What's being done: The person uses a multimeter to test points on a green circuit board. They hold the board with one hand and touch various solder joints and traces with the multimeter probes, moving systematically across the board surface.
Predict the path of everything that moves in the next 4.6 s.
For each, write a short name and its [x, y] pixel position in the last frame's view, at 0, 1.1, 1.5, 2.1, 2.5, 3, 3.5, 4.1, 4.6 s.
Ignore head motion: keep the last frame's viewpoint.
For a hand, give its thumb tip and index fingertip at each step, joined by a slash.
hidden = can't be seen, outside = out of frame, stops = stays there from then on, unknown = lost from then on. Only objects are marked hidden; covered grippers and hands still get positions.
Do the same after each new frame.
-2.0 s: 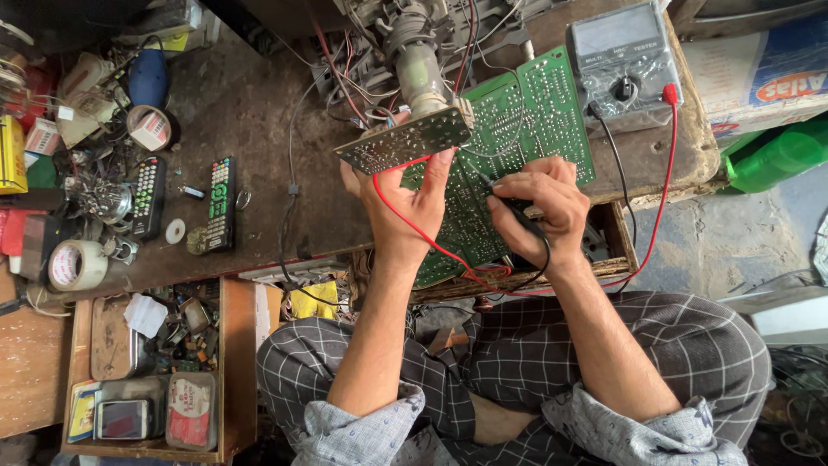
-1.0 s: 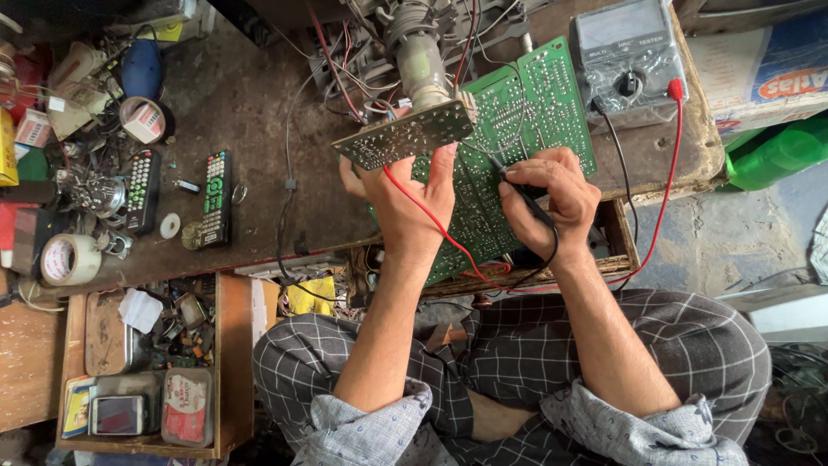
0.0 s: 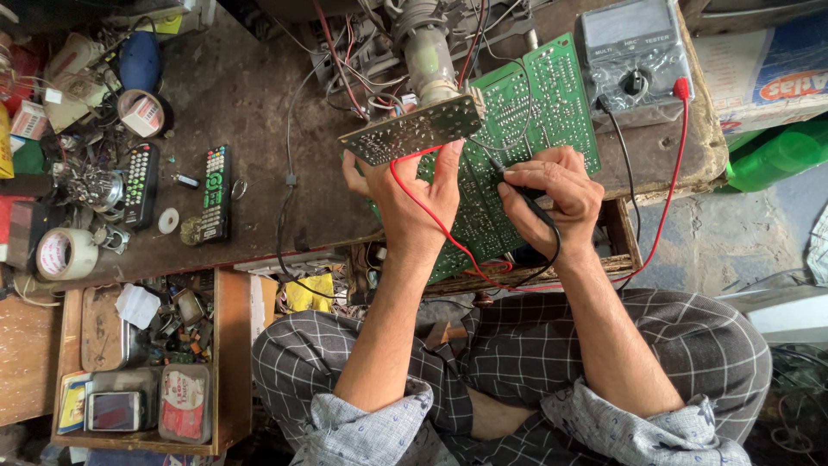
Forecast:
red multimeter probe: [424, 151] [425, 157] [436, 156] [443, 153] [440, 153] [428, 143] [440, 133] [434, 133] [447, 112]
black multimeter probe: [517, 188] [523, 180] [529, 176] [525, 175] [521, 176] [532, 175] [537, 174] [536, 170] [555, 156]
left hand: [462, 144]/[447, 128] [460, 156]/[452, 142] [472, 158]/[462, 147] [475, 154]/[469, 146] [472, 153]/[467, 146] [457, 140]/[447, 131] [467, 127]/[452, 107] [466, 126]/[452, 112] [478, 105]/[457, 85]
right hand: [506, 186]/[510, 175] [509, 178]/[517, 168] [514, 175]/[523, 162] [507, 175]/[516, 160] [501, 178]/[509, 161] [518, 172]/[525, 160] [521, 174]/[525, 160] [522, 166]/[526, 156] [540, 150]/[548, 139]

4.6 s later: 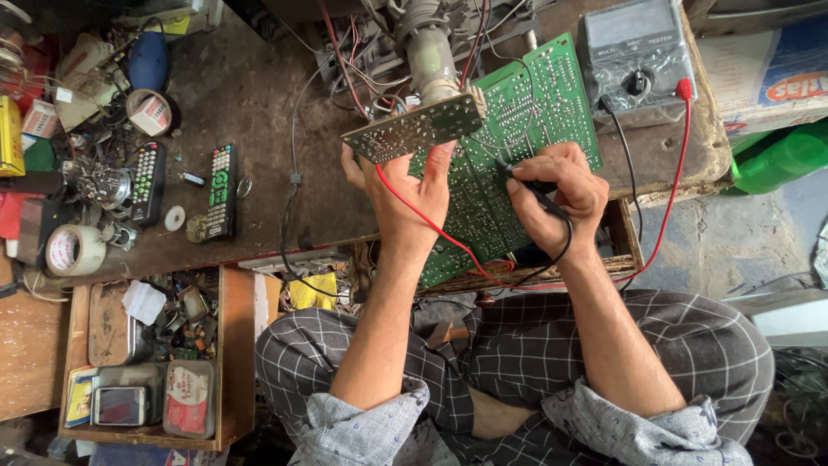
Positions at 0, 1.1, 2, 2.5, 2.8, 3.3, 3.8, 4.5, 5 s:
red multimeter probe: [427, 148] [445, 148] [417, 152] [422, 146] [427, 139] [434, 107] [437, 103] [446, 96] [449, 92]
black multimeter probe: [528, 188] [540, 189] [516, 177] [509, 168] [516, 162] [543, 154] [552, 147] [548, 134] [548, 129]
left hand: [455, 142]/[436, 122] [480, 142]/[467, 126] [455, 149]/[449, 139] [460, 141]/[456, 135] [466, 136]/[461, 129] [466, 102]/[443, 84] [468, 96]/[443, 75] [479, 87]/[457, 72] [482, 86]/[465, 75]
right hand: [514, 181]/[521, 172] [528, 185]/[531, 177] [502, 174]/[511, 160] [497, 169]/[501, 156] [503, 164]/[508, 151] [526, 150]/[538, 142] [536, 138]/[544, 125] [530, 126]/[539, 110] [529, 123]/[538, 107]

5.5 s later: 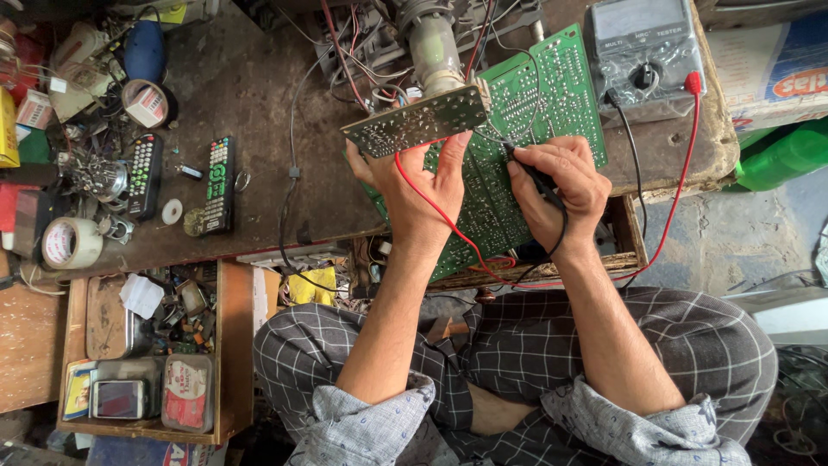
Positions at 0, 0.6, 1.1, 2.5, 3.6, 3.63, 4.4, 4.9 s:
red multimeter probe: [435, 141] [436, 138] [440, 133] [449, 124] [458, 110] [458, 109] [465, 94] [472, 92]
black multimeter probe: [530, 173] [530, 168] [535, 168] [545, 156] [555, 143] [554, 143] [570, 135] [575, 128]
left hand: [470, 134]/[455, 118] [471, 130]/[455, 117] [476, 127]/[458, 111] [485, 118]/[469, 110] [499, 106]/[482, 109] [500, 105]/[482, 106] [509, 86]/[489, 79] [516, 86]/[495, 83]
right hand: [515, 164]/[520, 150] [514, 159]/[520, 147] [522, 160]/[530, 152] [530, 148]/[536, 137] [541, 139]/[549, 127] [542, 138]/[549, 127] [554, 128]/[564, 117] [559, 122]/[569, 112]

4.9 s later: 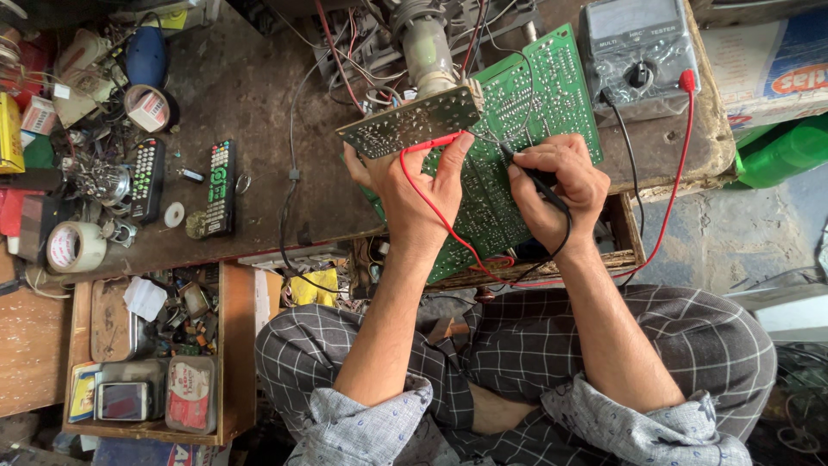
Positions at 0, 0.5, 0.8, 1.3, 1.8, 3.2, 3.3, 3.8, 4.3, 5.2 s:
red multimeter probe: [436, 141] [446, 131] [468, 108] [483, 171] [469, 168] [460, 165] [460, 165] [461, 167] stops
black multimeter probe: [529, 173] [550, 176] [569, 155] [574, 217] [553, 204] [539, 192] stops
large green circuit board: [497, 153] [501, 147] [506, 131] [518, 177] [506, 172] [495, 169] stops
left hand: [474, 139]/[457, 132] [479, 127]/[466, 116] [503, 101]/[482, 91] [515, 168]/[498, 160] [498, 166]/[480, 151] [488, 163]/[474, 159] [489, 164]/[474, 165] [491, 165]/[476, 163] [492, 166]/[476, 166] [499, 161]/[484, 160]
right hand: [516, 166]/[522, 160] [535, 173]/[544, 167] [549, 148]/[559, 140] [564, 202]/[569, 202] [540, 196]/[547, 195] [527, 187]/[532, 184] stops

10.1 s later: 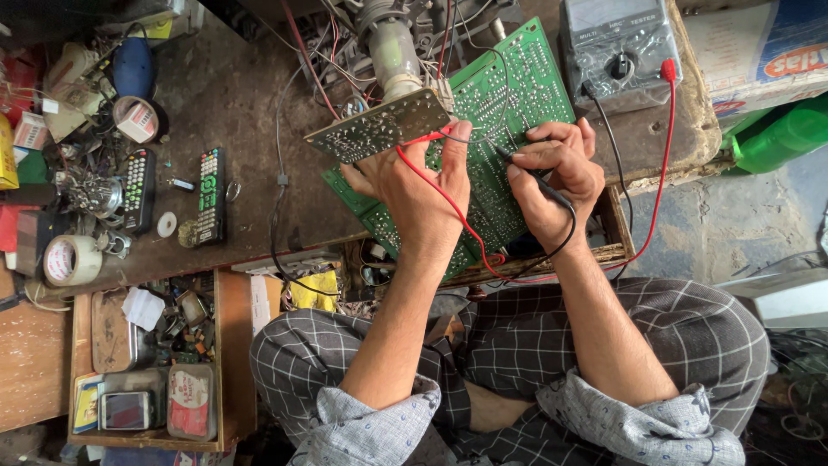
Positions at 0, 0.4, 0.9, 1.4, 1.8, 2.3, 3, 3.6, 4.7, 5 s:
red multimeter probe: [428, 136] [429, 137] [428, 137] [427, 139] [427, 139] [417, 140] stops
left hand: [469, 128]/[451, 132] [469, 130]/[452, 133] [468, 132]/[451, 133] [467, 133]/[452, 137] [467, 134]/[451, 137] [456, 133]/[442, 136] [456, 135]/[442, 133] [448, 134]/[431, 129] [457, 123]/[441, 124] [457, 137]/[445, 137]

